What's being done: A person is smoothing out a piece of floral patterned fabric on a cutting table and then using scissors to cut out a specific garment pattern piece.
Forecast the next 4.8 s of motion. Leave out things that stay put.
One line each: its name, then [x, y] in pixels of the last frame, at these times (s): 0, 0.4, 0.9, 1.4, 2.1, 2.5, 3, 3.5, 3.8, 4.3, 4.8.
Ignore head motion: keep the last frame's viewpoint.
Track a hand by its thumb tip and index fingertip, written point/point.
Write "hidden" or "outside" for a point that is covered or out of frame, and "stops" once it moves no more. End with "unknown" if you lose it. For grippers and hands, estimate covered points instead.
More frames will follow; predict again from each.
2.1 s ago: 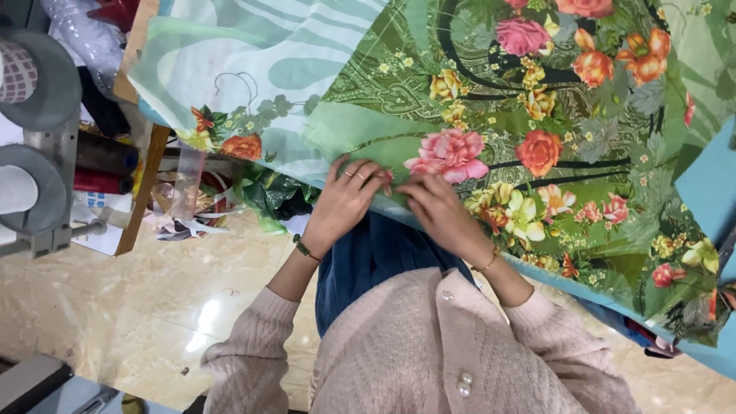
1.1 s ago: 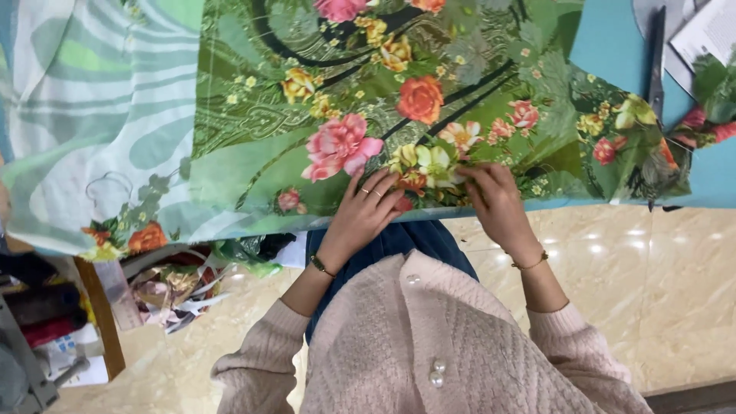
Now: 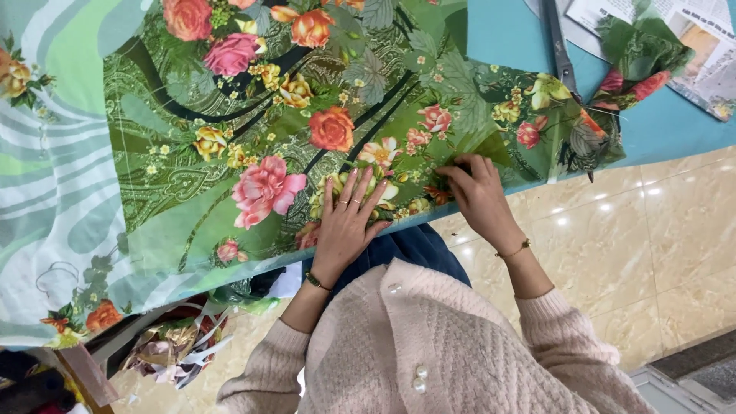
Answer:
green floral fabric: [299, 109] [301, 108] [298, 111] [294, 113] [287, 118] [264, 131] [248, 140] [243, 144] [242, 145] [255, 128] [268, 124]
left hand: [393, 222]/[388, 181] [441, 223]/[443, 179] [439, 214]/[439, 169] [403, 178]/[378, 138] [290, 199]/[244, 183] [189, 251]/[131, 258] [97, 296]/[65, 304] [137, 264]/[123, 276] [136, 272]/[123, 283] [195, 264]/[193, 255] [238, 259]/[240, 252]
right hand: [451, 180]/[440, 174] [469, 151]/[461, 140] [444, 149]/[459, 104] [399, 116]/[399, 70] [357, 131]/[349, 88] [342, 140]/[337, 94] [261, 220]/[228, 195] [233, 258]/[205, 239] [244, 253]/[220, 234] [301, 212]/[281, 204] [297, 230]/[277, 222]

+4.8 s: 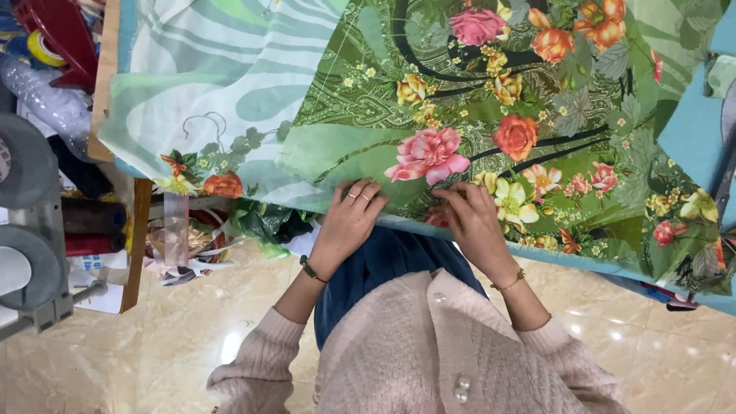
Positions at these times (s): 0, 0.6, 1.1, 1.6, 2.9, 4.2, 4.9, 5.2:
green floral fabric: [497, 106] [500, 101] [503, 102] [508, 106] stops
left hand: [379, 205]/[384, 200] [435, 221]/[447, 215] [473, 237]/[489, 229] [534, 261]/[550, 253] [577, 275]/[590, 259] [602, 285]/[618, 243] stops
right hand: [447, 209]/[435, 192] [524, 224]/[512, 212] [572, 247]/[565, 234] [605, 242]/[594, 233] [619, 242]/[609, 235] [610, 180]/[597, 169] [633, 91]/[629, 79] [670, 64]/[669, 51]

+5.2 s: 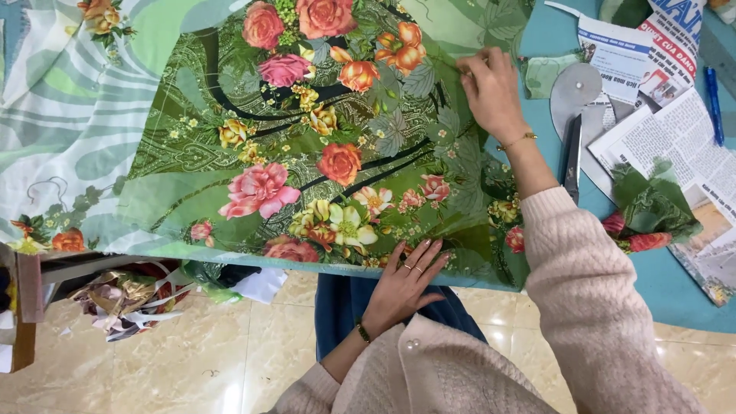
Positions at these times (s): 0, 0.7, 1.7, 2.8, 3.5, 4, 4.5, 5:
large black tailor's scissors: [572, 173] [572, 173] [570, 171] hidden [717, 342] [691, 339] [636, 319] [474, 295]
green floral fabric: [319, 133] [320, 135] [321, 138] [320, 136] [325, 136] [322, 135] [310, 138] [300, 150]
left hand: [446, 299]/[450, 253] [451, 249]/[437, 202] [477, 262]/[461, 212] [480, 274]/[485, 250] [485, 259]/[484, 259] [460, 251]/[471, 239] [474, 286]/[480, 282] [334, 262]/[338, 254]
right hand: [466, 77]/[460, 66] [520, 225]/[525, 201] [556, 184]/[574, 173] unknown

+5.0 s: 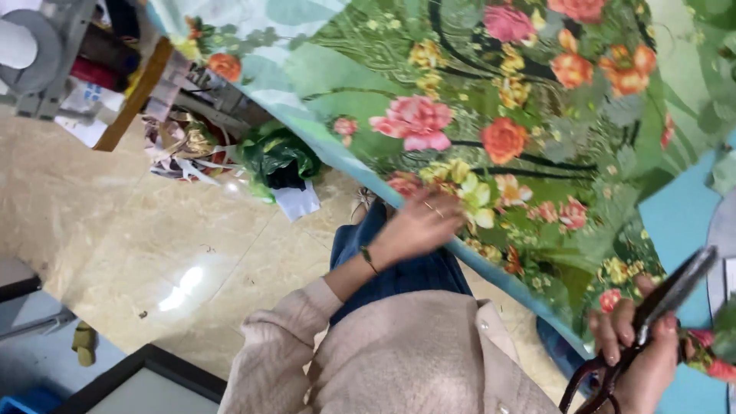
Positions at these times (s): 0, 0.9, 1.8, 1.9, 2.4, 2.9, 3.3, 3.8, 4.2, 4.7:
large black tailor's scissors: [638, 328] [447, 282] [488, 374] [494, 377] [514, 366] [516, 351] [518, 353] [526, 373] stops
green floral fabric: [497, 106] [500, 88] [498, 101] [495, 99] [487, 101] [482, 103] [480, 99] [489, 96] [503, 98] [509, 98]
left hand: [453, 222]/[464, 218] [297, 95]/[288, 68] [571, 238]/[585, 232] [581, 222]/[598, 215] [610, 182]/[626, 170] [618, 152]/[634, 135] [626, 164]/[645, 146] [623, 182]/[645, 165] [570, 260]/[604, 245] [545, 312]/[588, 296]
right hand: [663, 313]/[635, 281] [462, 252]/[433, 231] [506, 360]/[490, 327] [511, 362]/[498, 333] [526, 361]/[509, 330] [527, 350]/[506, 320] [530, 348]/[512, 318] [540, 359]/[526, 327] [537, 358]/[523, 328] [537, 360]/[522, 331]

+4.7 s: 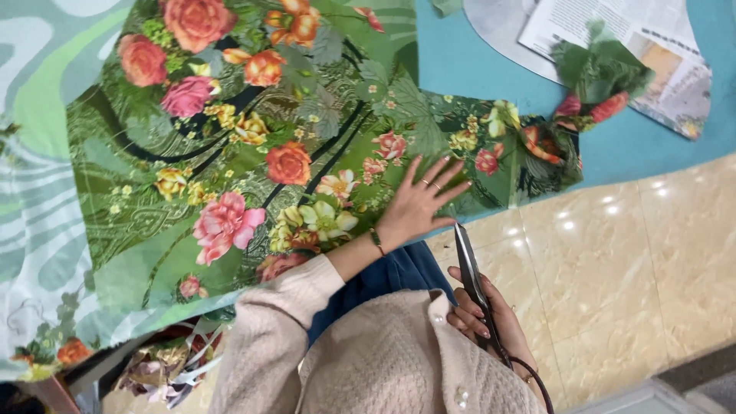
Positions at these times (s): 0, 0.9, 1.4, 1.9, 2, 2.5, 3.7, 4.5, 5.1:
large black tailor's scissors: [481, 301] [438, 284] [468, 280] [437, 261] [421, 262] [347, 284] [328, 326] [485, 332] [556, 302]
green floral fabric: [253, 144] [251, 147] [251, 143] [250, 149] [248, 152] [223, 174] [216, 170] [248, 150] [254, 149]
left hand: [461, 224]/[472, 180] [392, 216]/[374, 173] [423, 169]/[409, 123] [367, 188]/[333, 150] [329, 204]/[289, 174] [186, 284]/[128, 286] [182, 315]/[144, 294] [349, 283]/[337, 248] [433, 259]/[422, 222]
right hand: [480, 277]/[450, 271] [431, 262]/[401, 264] [464, 258]/[433, 258] [430, 241]/[402, 246] [412, 242]/[386, 249] [341, 266]/[317, 276] [319, 300]/[297, 300] [500, 321]/[467, 305] [574, 366]/[535, 300]

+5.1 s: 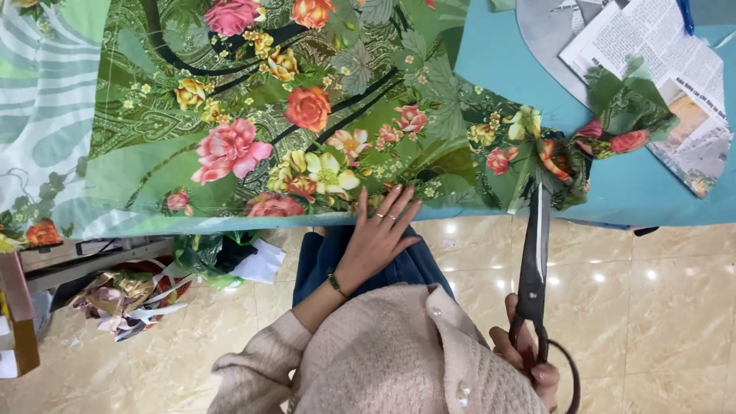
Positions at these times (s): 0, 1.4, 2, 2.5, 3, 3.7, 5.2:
large black tailor's scissors: [531, 301] [531, 294] [525, 296] [534, 298] [529, 279] [513, 256] [499, 200]
left hand: [421, 240]/[421, 200] [474, 233]/[484, 212] [477, 227]/[482, 210] [473, 224]/[484, 207] [465, 231]/[482, 211] [470, 226]/[484, 201] [467, 231]/[478, 200]
right hand: [534, 364]/[511, 296] [549, 314]/[517, 281] [543, 406]/[508, 356] [552, 395]/[509, 342] [545, 298]/[515, 261] [523, 267]/[502, 242] [505, 204]/[481, 214]

